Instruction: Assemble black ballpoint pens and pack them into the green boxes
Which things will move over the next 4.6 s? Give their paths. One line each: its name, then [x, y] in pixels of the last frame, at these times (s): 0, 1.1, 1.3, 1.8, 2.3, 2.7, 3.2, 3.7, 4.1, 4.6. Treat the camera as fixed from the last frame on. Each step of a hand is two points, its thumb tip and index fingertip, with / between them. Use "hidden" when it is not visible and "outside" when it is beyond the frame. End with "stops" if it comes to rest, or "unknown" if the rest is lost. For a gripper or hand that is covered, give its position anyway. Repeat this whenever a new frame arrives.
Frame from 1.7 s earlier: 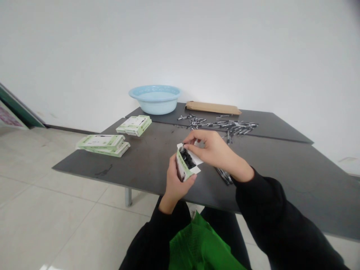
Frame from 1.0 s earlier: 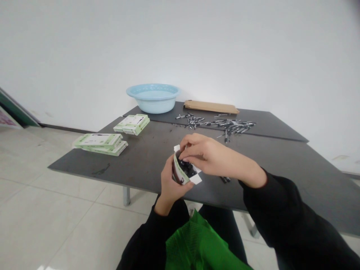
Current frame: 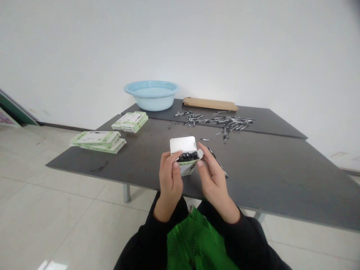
left hand: [176, 164]/[181, 153] [186, 155]/[179, 136] [198, 164]/[175, 139] [198, 163]/[180, 141] [198, 165]/[176, 144] [193, 161]/[180, 147] [195, 162]/[182, 145] [200, 164]/[180, 144] [196, 163]/[178, 146] [186, 161]/[176, 146]
right hand: [197, 163]/[193, 148] [193, 148]/[181, 139] [189, 154]/[178, 144] [193, 154]/[180, 145] [196, 157]/[182, 151] [183, 153]/[174, 151] [187, 150]/[179, 149] [188, 151]/[179, 148] [187, 153]/[172, 149] [183, 166]/[169, 151]

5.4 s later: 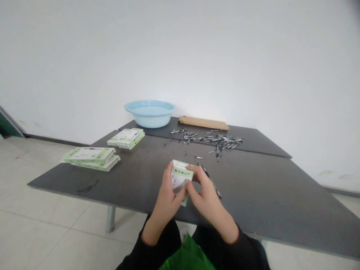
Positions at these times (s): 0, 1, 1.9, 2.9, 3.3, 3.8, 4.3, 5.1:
green and white pen box: [181, 179] [157, 161] [101, 123] [119, 133] [121, 131] [120, 133] stops
bunch of black ballpoint pens: [209, 179] [209, 179] [209, 179] [209, 179] [209, 179] [209, 179] [202, 177] [148, 157]
left hand: [184, 184]/[172, 162] [140, 170]/[145, 169] [109, 125]/[96, 121] [123, 136]/[115, 136] [129, 127]/[116, 125] [138, 132]/[126, 129] unknown
right hand: [189, 181]/[185, 170] [160, 168]/[161, 160] [164, 192]/[158, 196] [165, 196]/[156, 199] [165, 196]/[157, 199] [167, 192]/[158, 193] [197, 180]/[203, 169] [147, 160]/[153, 151]

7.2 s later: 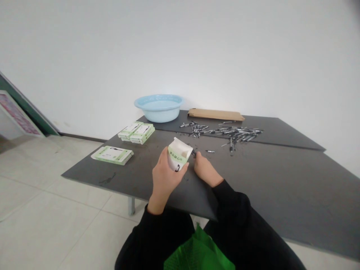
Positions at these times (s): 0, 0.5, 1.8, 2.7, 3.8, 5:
green and white pen box: [178, 156] [189, 166] [190, 169] [194, 176] [197, 178] [197, 176]
bunch of black ballpoint pens: [197, 157] [245, 131] [188, 161] hidden hidden hidden
left hand: [185, 163]/[170, 147] [195, 174]/[178, 157] [195, 176]/[177, 159] [203, 183]/[180, 167] [187, 174]/[186, 166] [191, 174]/[186, 160]
right hand: [197, 159]/[195, 159] [222, 139]/[225, 134] [186, 153]/[191, 138] [202, 184]/[209, 168] [203, 172]/[196, 168] [201, 181]/[195, 169]

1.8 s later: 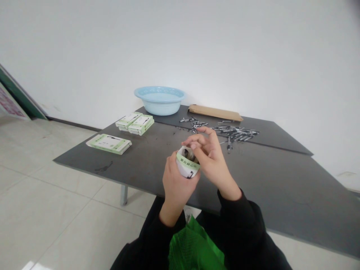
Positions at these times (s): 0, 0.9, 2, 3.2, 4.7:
green and white pen box: [188, 163] [194, 171] [198, 174] [196, 172] [139, 151]
left hand: [194, 169]/[179, 152] [203, 176]/[183, 159] [189, 166]/[188, 158] [192, 167]/[187, 153] [149, 149]/[143, 140]
right hand: [191, 145]/[198, 131] [204, 176]/[212, 161] [206, 165]/[199, 161] [201, 174]/[197, 162] [219, 159]/[209, 161]

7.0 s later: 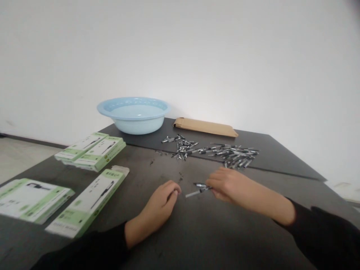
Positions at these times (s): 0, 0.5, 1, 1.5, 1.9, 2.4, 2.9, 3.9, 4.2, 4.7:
black pen barrel: [206, 187] [208, 226] [194, 230] [194, 215] [186, 192] [188, 210] [184, 231] [185, 238] [185, 239] [185, 242]
thin pen ink refill: [198, 192] [200, 226] [198, 220] [197, 212] [197, 212] [215, 224] [236, 203] [230, 221] [230, 222] [233, 225]
left hand: [176, 192]/[180, 197] [191, 215]/[196, 222] [202, 217]/[200, 223] [196, 223]/[198, 212] [182, 199]/[188, 195] [193, 211]/[192, 210] [200, 229]/[203, 224] [198, 234]/[204, 235] [198, 236]/[204, 236] [197, 239]/[203, 242]
right hand: [210, 190]/[213, 193] [217, 232]/[207, 224] [202, 220]/[198, 219] [204, 228]/[203, 217] [210, 217]/[209, 217] [211, 219]/[211, 212] [242, 193]/[237, 197] [237, 213]/[232, 211] [240, 211]/[234, 210] [241, 216]/[235, 215]

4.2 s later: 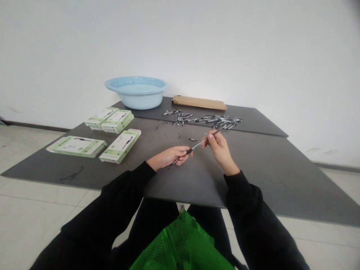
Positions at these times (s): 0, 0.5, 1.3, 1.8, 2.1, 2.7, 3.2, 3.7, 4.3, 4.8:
black pen barrel: [181, 157] [181, 158] [180, 160] [182, 159] [176, 149] [172, 148] [174, 150] [174, 148] [170, 148] [169, 146]
left hand: [188, 154]/[192, 157] [187, 155]/[191, 158] [188, 156]/[189, 163] [189, 155]/[188, 162] [183, 143]/[183, 148] [179, 144]/[178, 150] [181, 147]/[181, 152] [180, 145]/[179, 150] [178, 142]/[178, 146] [177, 141]/[177, 146]
right hand: [210, 135]/[209, 139] [210, 136]/[209, 140] [210, 139]/[205, 144] [199, 146]/[196, 150] [196, 144]/[194, 137] [195, 141]/[192, 141] [191, 143]/[188, 142] [198, 139]/[194, 137] [207, 137]/[205, 132] [217, 137]/[215, 135]

